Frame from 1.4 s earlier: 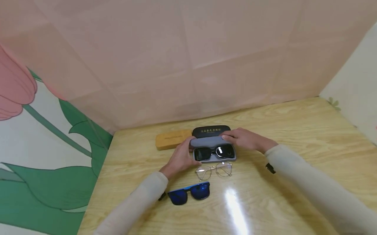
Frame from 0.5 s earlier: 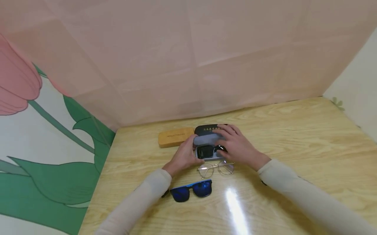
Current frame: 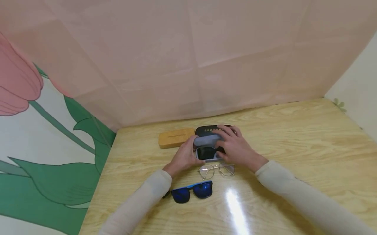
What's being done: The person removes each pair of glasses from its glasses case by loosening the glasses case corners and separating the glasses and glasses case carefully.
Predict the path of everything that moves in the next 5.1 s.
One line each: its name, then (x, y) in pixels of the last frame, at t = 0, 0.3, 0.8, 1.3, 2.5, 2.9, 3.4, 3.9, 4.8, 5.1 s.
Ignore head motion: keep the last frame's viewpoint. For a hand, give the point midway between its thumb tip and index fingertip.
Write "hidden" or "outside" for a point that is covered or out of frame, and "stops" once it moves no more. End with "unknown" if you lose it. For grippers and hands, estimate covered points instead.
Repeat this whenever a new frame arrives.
black sunglasses: (215, 152) (215, 152) (215, 151) (216, 149) (230, 154) (235, 162) (239, 173) (243, 181) stops
right hand: (224, 152) (224, 152) (225, 149) (226, 148) (237, 153) (243, 162) (247, 172) (250, 180) (252, 153) (247, 138)

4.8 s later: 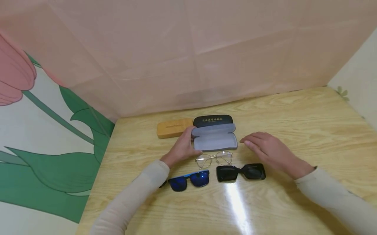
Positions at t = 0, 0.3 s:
right hand: (250, 144) (245, 129)

